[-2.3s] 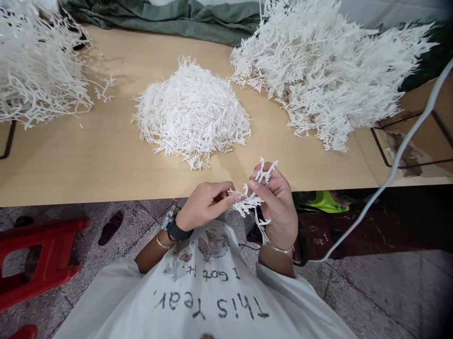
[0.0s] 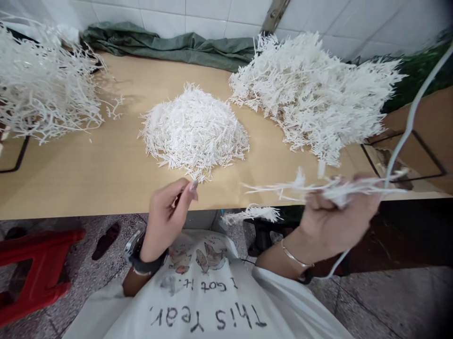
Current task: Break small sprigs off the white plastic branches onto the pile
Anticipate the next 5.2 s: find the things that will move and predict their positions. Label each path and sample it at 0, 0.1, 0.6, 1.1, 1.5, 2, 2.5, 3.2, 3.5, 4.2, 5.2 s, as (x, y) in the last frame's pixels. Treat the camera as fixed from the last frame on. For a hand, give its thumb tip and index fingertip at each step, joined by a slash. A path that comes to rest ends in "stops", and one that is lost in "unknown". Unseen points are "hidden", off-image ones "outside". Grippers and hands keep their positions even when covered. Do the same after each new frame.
white plastic branch: (322, 191) (303, 187) (273, 190) (375, 191) (279, 200) (276, 203) (268, 203) (241, 219) (301, 254) (241, 209) (220, 229)
left hand: (199, 185)/(199, 204) (200, 176)/(198, 193) (228, 180)/(225, 177) (166, 183)/(167, 211) (195, 156)/(198, 162) (223, 178)/(215, 166) (210, 171)/(194, 149) (212, 188)/(211, 206) (155, 165)/(164, 184) (222, 213)/(219, 223) (212, 231)/(212, 230)
right hand: (330, 174)/(342, 177) (327, 175)/(343, 175) (282, 176)/(292, 176) (367, 193)/(378, 207) (285, 189)/(293, 191) (287, 187)/(296, 192) (276, 190)/(284, 194) (249, 212)/(257, 216) (312, 222)/(316, 236) (241, 213)/(265, 225) (282, 257)/(231, 204)

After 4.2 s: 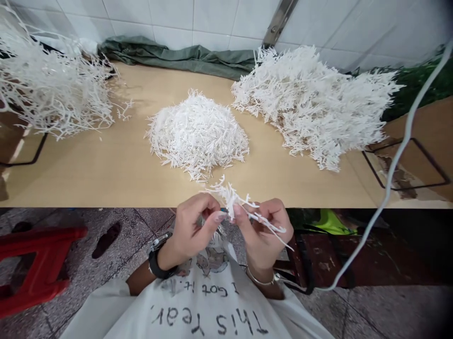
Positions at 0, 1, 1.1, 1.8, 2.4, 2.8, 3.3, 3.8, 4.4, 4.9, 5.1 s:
white plastic branch: (235, 204) (215, 222) (213, 218) (204, 209) (193, 203) (201, 208) (194, 202) (202, 219) (199, 214) (195, 206) (197, 206)
left hand: (217, 207)/(215, 217) (207, 223)/(208, 223) (206, 221)/(206, 221) (203, 213)/(198, 204) (195, 209)/(187, 190) (203, 212)/(195, 192) (196, 205)/(196, 201) (204, 219)/(189, 239) (189, 212)/(176, 233) (193, 208)/(191, 220) (205, 214)/(190, 226)
right hand: (235, 208)/(258, 220) (266, 242)/(224, 198) (229, 229)/(212, 197) (199, 219)/(211, 219) (208, 199)/(197, 192) (215, 198)/(208, 210) (202, 196)/(204, 212) (203, 198)/(205, 225) (214, 184)/(216, 215) (204, 187)/(209, 216) (202, 191)/(210, 218)

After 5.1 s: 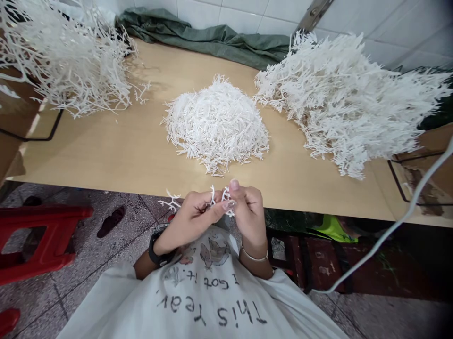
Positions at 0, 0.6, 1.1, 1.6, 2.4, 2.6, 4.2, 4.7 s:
white plastic branch: (222, 201) (227, 225) (230, 229) (223, 215) (195, 214) (201, 192) (187, 239) (196, 196)
left hand: (232, 209)/(212, 220) (224, 213)/(205, 232) (235, 223)/(211, 241) (228, 211)/(221, 229) (195, 197)/(185, 219) (206, 181)/(203, 199) (194, 230)/(180, 250) (197, 184)/(201, 204)
right hand: (231, 185)/(233, 214) (240, 194)/(245, 223) (246, 192)/(254, 222) (236, 187)/(254, 208) (353, 128)/(362, 169) (257, 149)/(262, 164) (308, 174)/(292, 207) (238, 162)/(242, 168)

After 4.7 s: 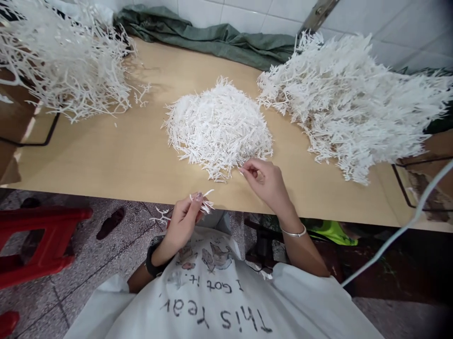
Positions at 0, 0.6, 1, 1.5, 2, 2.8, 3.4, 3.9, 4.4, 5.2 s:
white plastic branch: (198, 205) (206, 196) (190, 207) (221, 216) (153, 205) (205, 208) (78, 219) (86, 198) (47, 183) hidden
left hand: (200, 193)/(204, 213) (205, 194)/(213, 183) (204, 202)/(215, 215) (214, 206)/(206, 227) (137, 195)/(137, 216) (203, 201)/(198, 221) (83, 210)/(106, 230) (82, 185)/(102, 203) (39, 42)/(38, 52) unknown
right hand: (242, 169)/(245, 175) (207, 203)/(212, 210) (242, 192)/(250, 209) (229, 212)/(240, 227) (238, 255)/(244, 266) (218, 211)/(213, 218) (317, 203)/(302, 225) (243, 169)/(251, 181) (256, 173)/(261, 168) (98, 255)/(83, 200)

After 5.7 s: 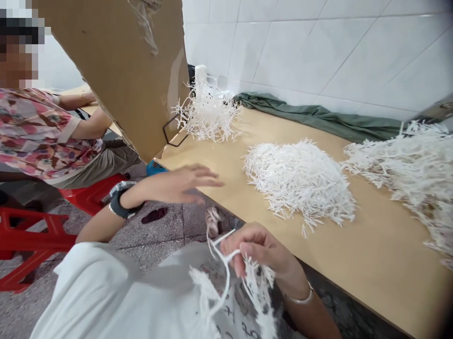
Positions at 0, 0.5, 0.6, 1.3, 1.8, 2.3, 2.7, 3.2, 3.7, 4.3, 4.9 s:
white plastic branch: (234, 273) (243, 218) (245, 222) (247, 222) (242, 223) (240, 226) (237, 231) (239, 228) (247, 234) (236, 215) (248, 208)
left hand: (205, 199)/(223, 189) (243, 221)/(258, 208) (243, 210)/(262, 216) (257, 218)/(252, 226) (268, 225)/(256, 242) (268, 226)/(255, 242) (266, 227)/(246, 240) (261, 223)/(237, 236) (257, 228)/(233, 238) (254, 211)/(235, 225) (263, 204)/(247, 222)
right hand: (240, 249)/(237, 274) (254, 222)/(244, 237) (254, 224)/(242, 233) (261, 232)/(259, 225) (264, 246)/(281, 216) (264, 248)/(272, 243) (252, 284)/(259, 252) (280, 250)/(275, 270) (331, 248)/(331, 284) (364, 219)/(368, 246) (296, 226)/(309, 226)

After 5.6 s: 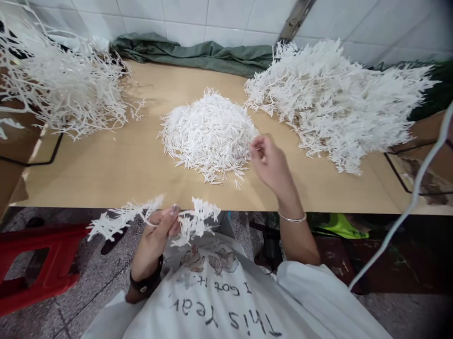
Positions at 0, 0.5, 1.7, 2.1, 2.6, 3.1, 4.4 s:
white plastic branch: (166, 218) (175, 216) (171, 217) (178, 220) (182, 223) (156, 241) (177, 240)
left hand: (174, 211)/(169, 236) (189, 208)/(179, 233) (184, 209)/(176, 233) (196, 214)/(183, 240) (194, 221)/(180, 245) (173, 227)/(168, 253) (191, 230)/(180, 258)
right hand: (257, 146)/(258, 148) (207, 209)/(217, 206) (224, 194)/(227, 191) (210, 219)/(216, 210) (232, 193)/(252, 202) unknown

